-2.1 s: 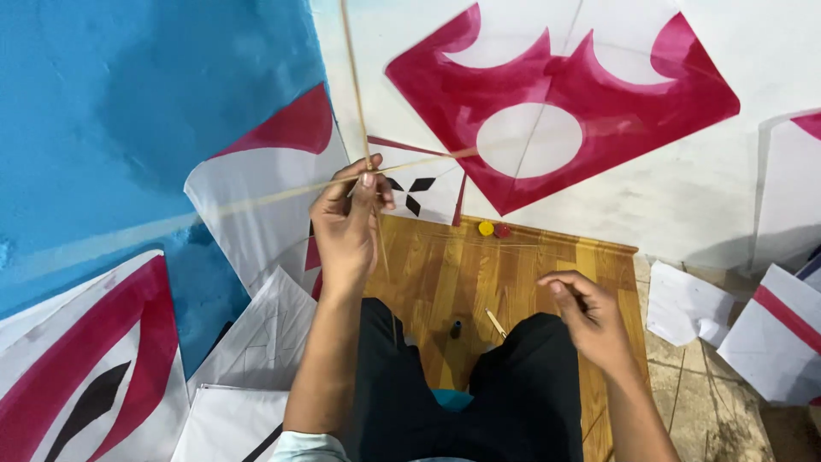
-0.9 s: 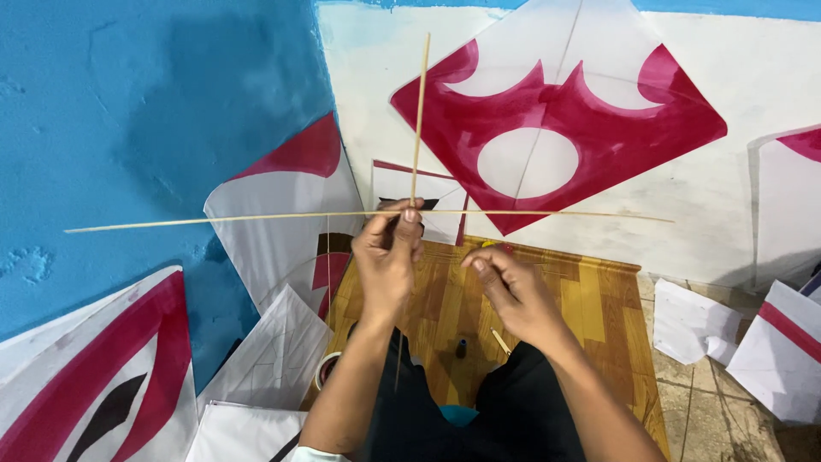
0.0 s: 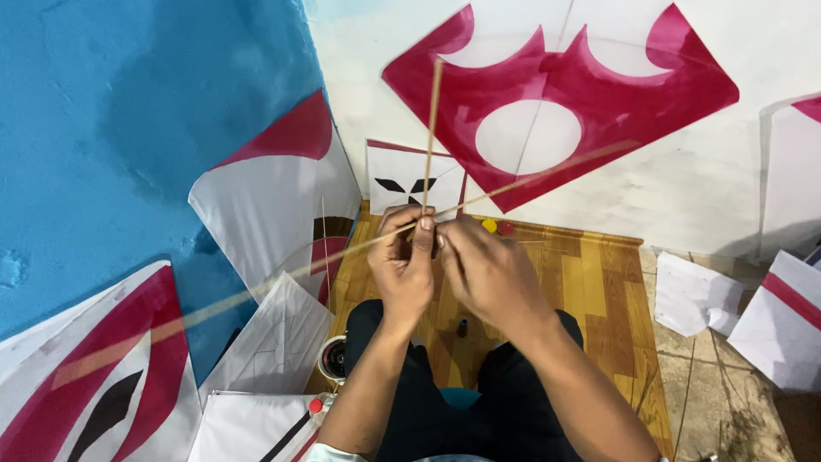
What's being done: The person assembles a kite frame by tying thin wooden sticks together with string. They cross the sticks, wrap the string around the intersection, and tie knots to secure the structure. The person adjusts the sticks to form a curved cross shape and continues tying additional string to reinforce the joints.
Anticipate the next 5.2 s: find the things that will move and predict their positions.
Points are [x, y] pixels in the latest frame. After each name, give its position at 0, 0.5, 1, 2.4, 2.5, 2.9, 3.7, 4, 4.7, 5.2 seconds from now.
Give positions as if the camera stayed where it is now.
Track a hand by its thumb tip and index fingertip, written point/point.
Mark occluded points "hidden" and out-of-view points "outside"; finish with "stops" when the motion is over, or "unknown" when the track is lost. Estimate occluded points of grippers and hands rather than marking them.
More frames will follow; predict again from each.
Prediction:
crossed wooden stick kite frame: [423, 219] [418, 233] [331, 220] [242, 220] [248, 212] [243, 200] [249, 198] [250, 197] [250, 197] [259, 198]
thin string: hidden hidden hidden hidden hidden [573, 180] [569, 184] [573, 195] [589, 160] [576, 209]
left hand: [425, 220]/[428, 217] [419, 230]/[429, 232] [332, 220]/[338, 208] [527, 200]/[553, 153] [504, 193]/[559, 155] [507, 200]/[547, 170] [561, 211]/[557, 184] [569, 210]/[562, 198] [566, 209]/[557, 210] [569, 209]/[564, 207]
right hand: [447, 244]/[433, 239] [448, 269]/[430, 266] [556, 223]/[543, 223] [564, 193]/[549, 184] [564, 194]/[559, 181] [580, 185]/[572, 168] [585, 181]/[574, 165] [594, 185]/[579, 174] [628, 153]/[604, 144] [589, 220]/[564, 194]

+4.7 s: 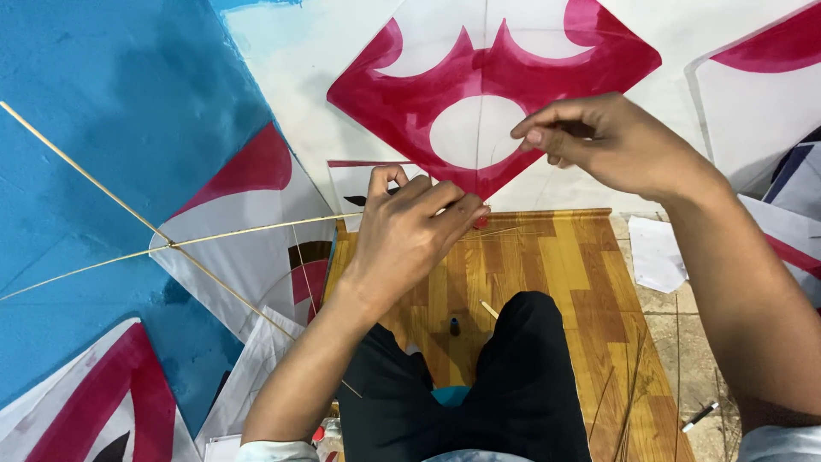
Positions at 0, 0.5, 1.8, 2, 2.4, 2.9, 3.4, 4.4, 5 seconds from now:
crossed wooden stick kite frame: [172, 245] [177, 245] [181, 254] [186, 251] [185, 245] [187, 243] [185, 246] [127, 272] [132, 271]
thin string: [494, 151] [487, 199] [488, 188] [492, 193] [481, 189] [479, 190] [482, 201] [493, 217] [488, 226]
left hand: [481, 200]/[472, 202] [481, 199]/[474, 199] [466, 198]/[473, 187] [471, 202]/[471, 192] [471, 206]/[476, 185] [475, 202]/[475, 196] [476, 206]/[472, 214] [486, 228]/[483, 222] [484, 231]/[484, 220]
right hand: [528, 138]/[510, 134] [500, 207]/[476, 186] [525, 191]/[502, 182] [527, 197]/[508, 190] [512, 197]/[496, 182] [507, 190]/[493, 177] [506, 197]/[488, 187] [506, 219]/[507, 224] [497, 238]/[498, 243]

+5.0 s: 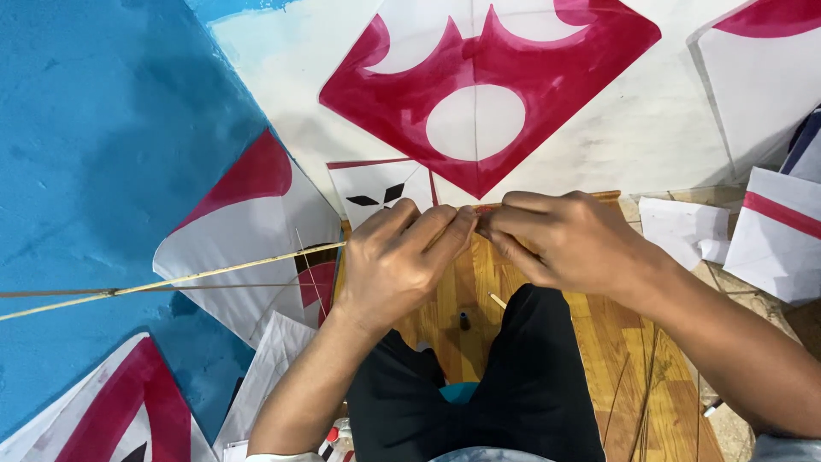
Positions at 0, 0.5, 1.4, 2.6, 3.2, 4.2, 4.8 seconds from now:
crossed wooden stick kite frame: [113, 293] [114, 284] [120, 302] [118, 282] [102, 303] [138, 312] [148, 300]
left hand: [473, 228]/[472, 216] [470, 236]/[474, 226] [461, 235]/[466, 231] [462, 240]/[472, 237] [463, 237]/[471, 234] [461, 236]/[466, 228] [471, 242]/[477, 237]
right hand: [489, 233]/[491, 238] [489, 216]/[486, 230] [484, 214]/[488, 221] [490, 213]/[488, 227] [497, 236]/[498, 244] [482, 237]/[479, 252] [488, 216]/[480, 229]

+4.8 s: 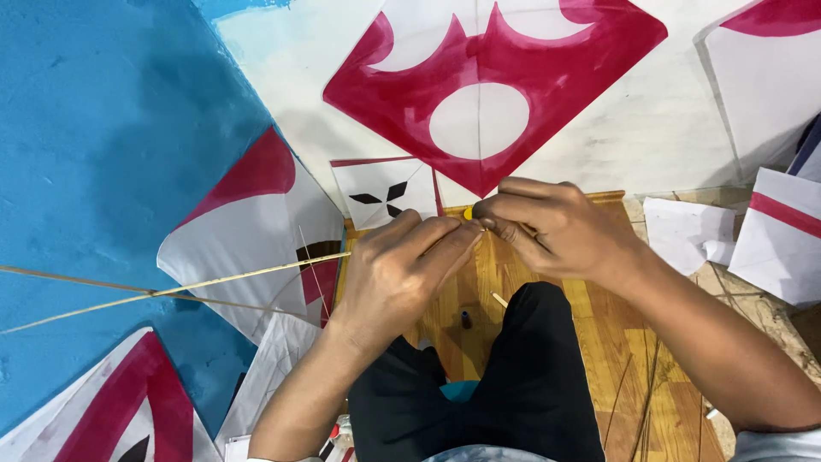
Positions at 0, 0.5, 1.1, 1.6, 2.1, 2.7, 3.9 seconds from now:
crossed wooden stick kite frame: [154, 293] [114, 322] [175, 300] [171, 342] [238, 240] [276, 126] [315, 138]
thin string: [480, 225] [475, 227] [492, 222] hidden hidden hidden [453, 167]
left hand: [472, 239]/[478, 234] [462, 241]/[471, 232] [490, 207]/[496, 208] [478, 146]/[482, 146] [460, 119]/[430, 58] [351, 235]/[376, 233] [405, 259]/[418, 251]
right hand: [490, 213]/[482, 227] [494, 229]/[494, 245] [457, 249]/[445, 249] [376, 332]/[383, 345] [371, 332]/[388, 348] [401, 290]/[396, 305] [433, 289]/[431, 313]

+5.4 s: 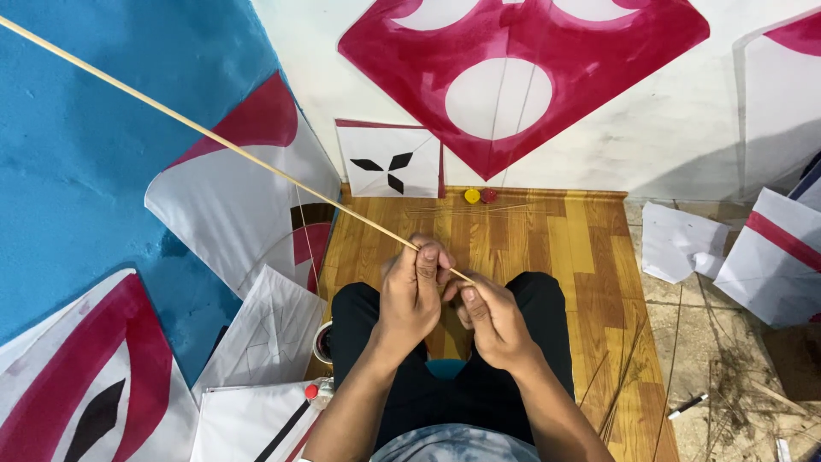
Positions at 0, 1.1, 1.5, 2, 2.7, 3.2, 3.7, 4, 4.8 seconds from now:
crossed wooden stick kite frame: [212, 135] [220, 137] [223, 128] [241, 107] [278, 37] [84, 3] [44, 54] [75, 68] [164, 68]
thin string: [511, 160] [499, 164] [499, 165] [495, 154] [580, 126] [501, 119] [490, 127] [488, 136] hidden
left hand: [424, 245]/[443, 266] [440, 252]/[458, 275] [446, 255]/[465, 279] [451, 226]/[462, 244] [454, 212]/[454, 215] [113, 37]/outside [94, 80]/[41, 37] [129, 93]/[90, 57] [197, 100]/[171, 59]
right hand: [473, 282]/[445, 299] [471, 285]/[452, 313] [473, 287]/[456, 312] [466, 274]/[452, 256] [476, 251]/[453, 262] [475, 271]/[461, 278] [475, 253]/[455, 252] [454, 278]/[449, 284] [473, 290]/[457, 294]

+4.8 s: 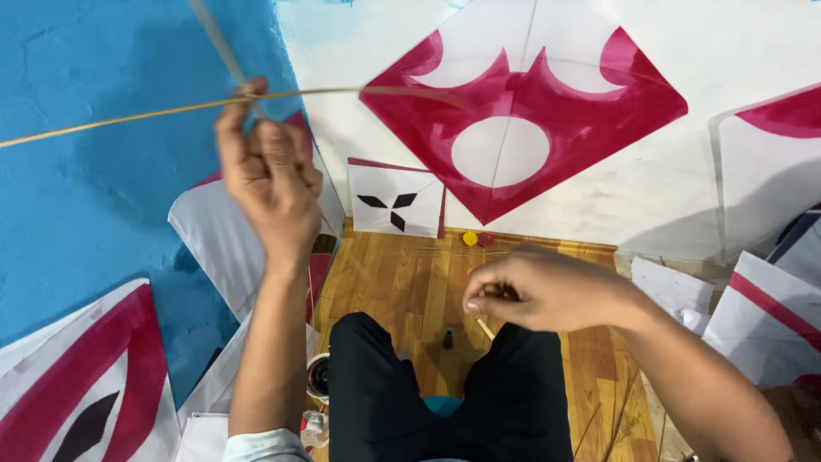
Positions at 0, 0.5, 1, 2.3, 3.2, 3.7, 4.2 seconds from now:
crossed wooden stick kite frame: [249, 98] [400, 139] [384, 131] [358, 154] [182, 105] [162, 84] [142, 65]
left hand: [269, 124]/[256, 91] [401, 168]/[405, 145] [387, 157]/[385, 131] [362, 179]/[361, 161] [209, 128]/[196, 100] unknown
right hand: [481, 311]/[465, 315] [420, 155]/[426, 150] [415, 144]/[431, 136] [499, 135]/[508, 133] [593, 168]/[598, 171] [548, 338]/[547, 340] [545, 249]/[547, 220]

